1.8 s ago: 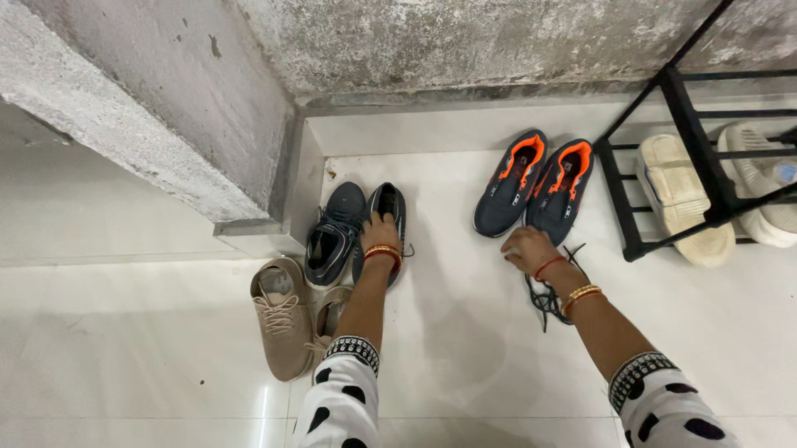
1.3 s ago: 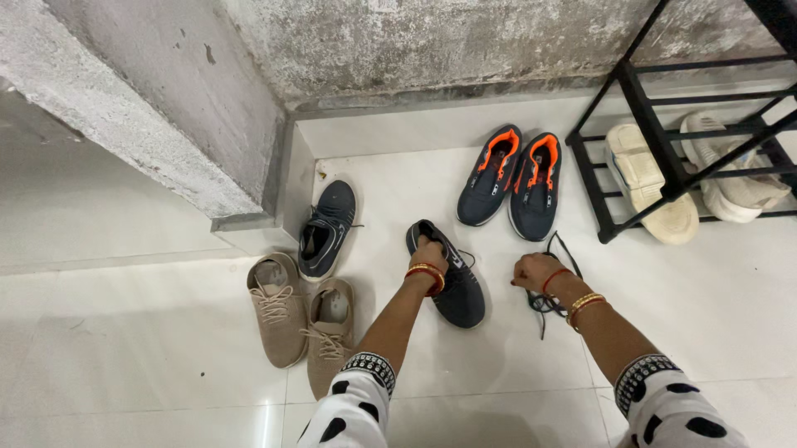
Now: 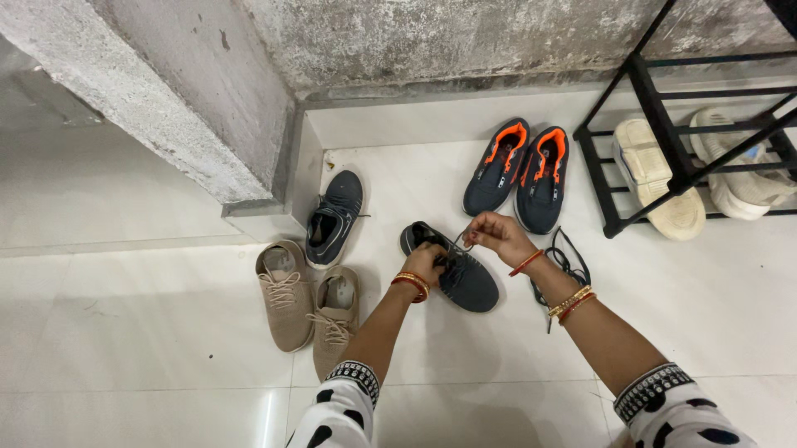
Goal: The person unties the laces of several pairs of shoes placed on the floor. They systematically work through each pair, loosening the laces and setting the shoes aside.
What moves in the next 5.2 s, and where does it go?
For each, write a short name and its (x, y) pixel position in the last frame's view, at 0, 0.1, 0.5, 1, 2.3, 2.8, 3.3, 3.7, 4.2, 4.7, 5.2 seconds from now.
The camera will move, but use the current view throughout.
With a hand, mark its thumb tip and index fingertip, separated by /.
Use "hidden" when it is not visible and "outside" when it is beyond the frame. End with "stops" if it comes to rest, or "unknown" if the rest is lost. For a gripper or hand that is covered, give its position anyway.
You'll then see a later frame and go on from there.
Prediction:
dark shoelace: (456, 255) (456, 254) (454, 246) (457, 255) (458, 250) (452, 259) (467, 240) (455, 255) (448, 252) (449, 260) (463, 266)
left hand: (441, 268)/(445, 255) (440, 268)/(442, 259) (442, 252)/(443, 248) (440, 246)/(446, 240) (426, 266)/(431, 244) (412, 275)/(414, 260) (404, 259)/(405, 258) (418, 273)/(414, 252) (428, 258)/(427, 249) (428, 264)/(429, 260) (429, 264)/(434, 257)
right hand: (473, 237)/(471, 235) (475, 233)/(472, 230) (502, 212)/(497, 221) (467, 237)/(469, 241) (462, 268)/(445, 266) (461, 249)/(461, 259) (528, 177)/(526, 214) (492, 231)/(498, 228) (458, 277)/(454, 272) (461, 289)/(466, 283) (478, 256)/(493, 258)

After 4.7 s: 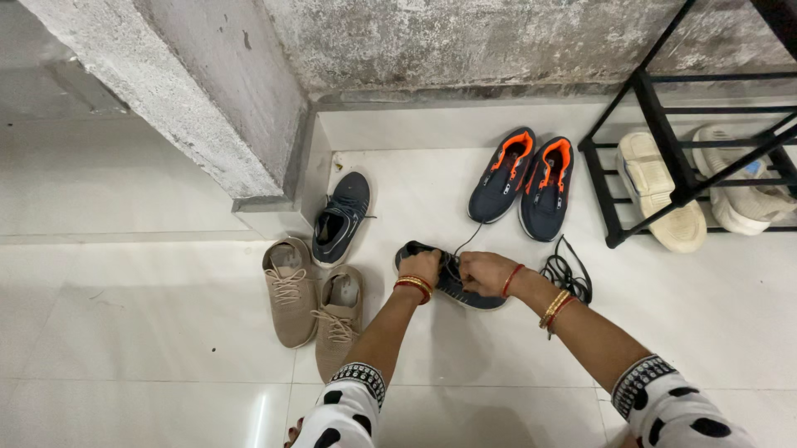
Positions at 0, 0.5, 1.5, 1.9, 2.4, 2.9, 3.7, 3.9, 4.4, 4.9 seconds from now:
dark grey knit sneaker: (450, 275) (455, 276) (448, 281) (454, 257) (462, 261) (467, 242) (462, 239) (457, 225) (479, 194) (483, 191)
dark shoelace: (455, 261) (469, 266) (450, 268) (466, 254) (472, 250) (470, 225) (456, 228) (464, 215) (506, 190) (492, 199)
left hand: (434, 264)/(434, 261) (435, 265)/(439, 258) (447, 262)/(447, 267) (449, 259)/(439, 254) (457, 267)/(453, 244) (445, 235)/(447, 231) (445, 234)/(444, 227) (438, 223)/(439, 214) (456, 183)/(458, 177) (462, 187)/(464, 178)
right hand: (466, 289)/(471, 283) (485, 254)/(500, 257) (464, 273)/(462, 273) (473, 245)/(470, 241) (476, 231)/(473, 231) (483, 203)/(483, 197) (459, 238)/(468, 231) (492, 189)/(492, 205) (547, 208)/(540, 224) (504, 199)/(506, 190)

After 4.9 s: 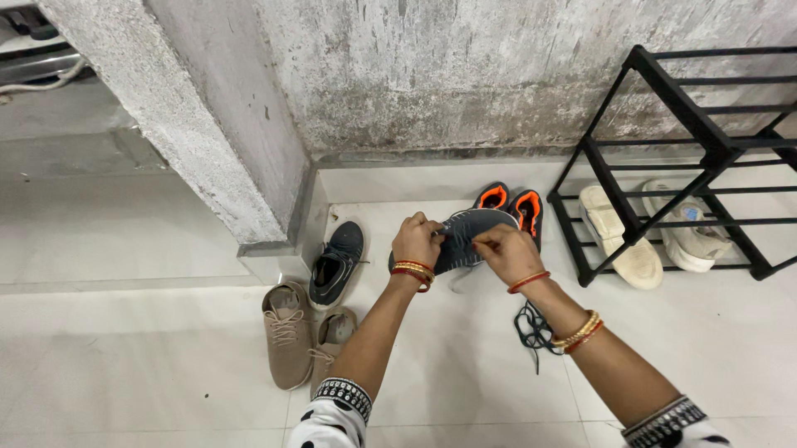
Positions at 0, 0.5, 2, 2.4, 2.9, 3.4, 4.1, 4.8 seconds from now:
dark grey knit sneaker: (458, 240) (431, 261) (423, 264) (421, 262) (408, 260) (399, 252) (398, 249) (381, 273)
dark shoelace: (466, 246) (431, 266) (425, 295) (423, 278) (423, 273) (427, 250) (407, 263) (440, 249)
left hand: (441, 237)/(442, 229) (417, 252)/(419, 245) (407, 264)/(411, 255) (404, 260)/(407, 252) (386, 253)/(389, 247) (376, 249)/(380, 243) (380, 248)/(382, 241) (367, 268)/(371, 261)
right hand: (476, 246)/(477, 239) (441, 273)/(446, 280) (429, 264)/(437, 261) (455, 248)/(452, 260) (439, 263)/(416, 280) (501, 251)/(474, 279) (440, 259)/(439, 255) (549, 222)/(542, 227)

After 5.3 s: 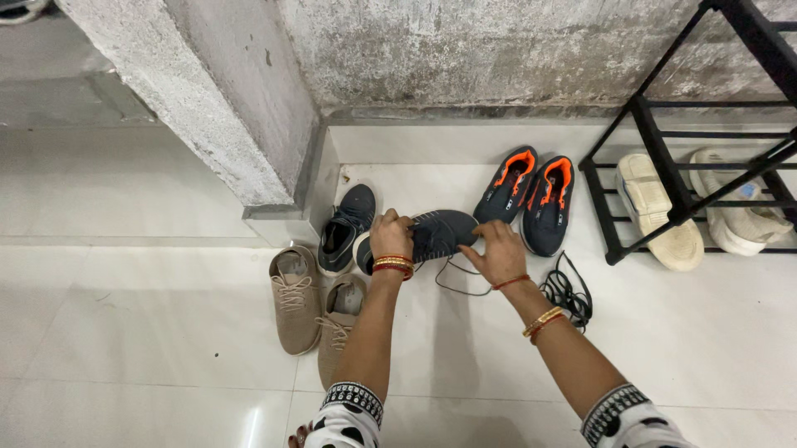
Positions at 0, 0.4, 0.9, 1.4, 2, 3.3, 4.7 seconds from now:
dark grey knit sneaker: (421, 238) (425, 237) (417, 249) (422, 263) (442, 199) (451, 181) (451, 181)
dark grey knit sneaker: (345, 228) (345, 228) (345, 228) (345, 228) (345, 228) (388, 237) (446, 274)
dark shoelace: (450, 259) (464, 244) (512, 230) (555, 296) stops
dark shoelace: (349, 219) (349, 219) (349, 219) (349, 219) (349, 219) (395, 232) (445, 270)
left hand: (406, 231)/(410, 224) (409, 229)/(414, 223) (403, 236)/(409, 232) (411, 243)/(416, 248) (419, 210)/(426, 186) (370, 239)/(380, 241) (439, 286)/(431, 261)
right hand: (462, 248)/(476, 237) (470, 236)/(469, 237) (579, 170)/(562, 184) (527, 262)/(541, 255) (457, 273)/(464, 251) (424, 234)/(415, 227) (455, 268)/(455, 262)

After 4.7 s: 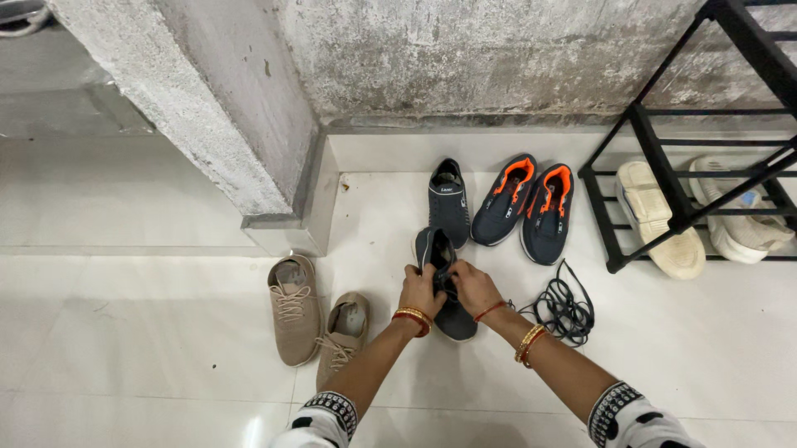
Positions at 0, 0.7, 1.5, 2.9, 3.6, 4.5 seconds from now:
dark grey knit sneaker: (446, 284) (452, 258) (458, 256) (455, 258) (452, 259) (457, 264)
dark shoelace: (445, 280) (452, 262) (461, 252) (456, 258) (452, 265) (460, 267)
left hand: (439, 295)/(432, 270) (433, 272)/(434, 268) (442, 264)/(446, 262) (436, 240)/(436, 253) (438, 263)/(447, 250) (440, 248)/(442, 245)
right hand: (455, 277)/(455, 271) (471, 261)/(471, 255) (479, 223)/(477, 219) (517, 191)/(511, 218) (461, 271)/(453, 265) (466, 270)/(470, 265)

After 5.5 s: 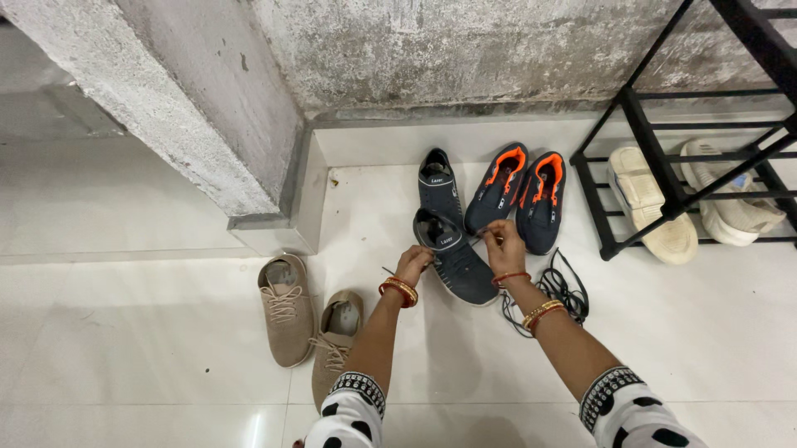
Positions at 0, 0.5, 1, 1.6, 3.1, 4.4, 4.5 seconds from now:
dark grey knit sneaker: (455, 258) (449, 266) (452, 262) (443, 266) (428, 247) (448, 267) (451, 268)
dark shoelace: (460, 255) (455, 266) (461, 263) (454, 266) (441, 247) (458, 271) (460, 271)
left hand: (430, 252)/(433, 252) (440, 255)/(437, 256) (437, 249)/(432, 257) (438, 268)/(437, 272) (413, 259)/(412, 256) (438, 273)/(440, 270) (438, 270)/(439, 266)
right hand: (488, 230)/(490, 225) (470, 248)/(468, 243) (478, 260)/(476, 259) (470, 270)/(475, 252) (460, 236)/(459, 236) (468, 264)/(467, 259) (474, 265)/(474, 261)

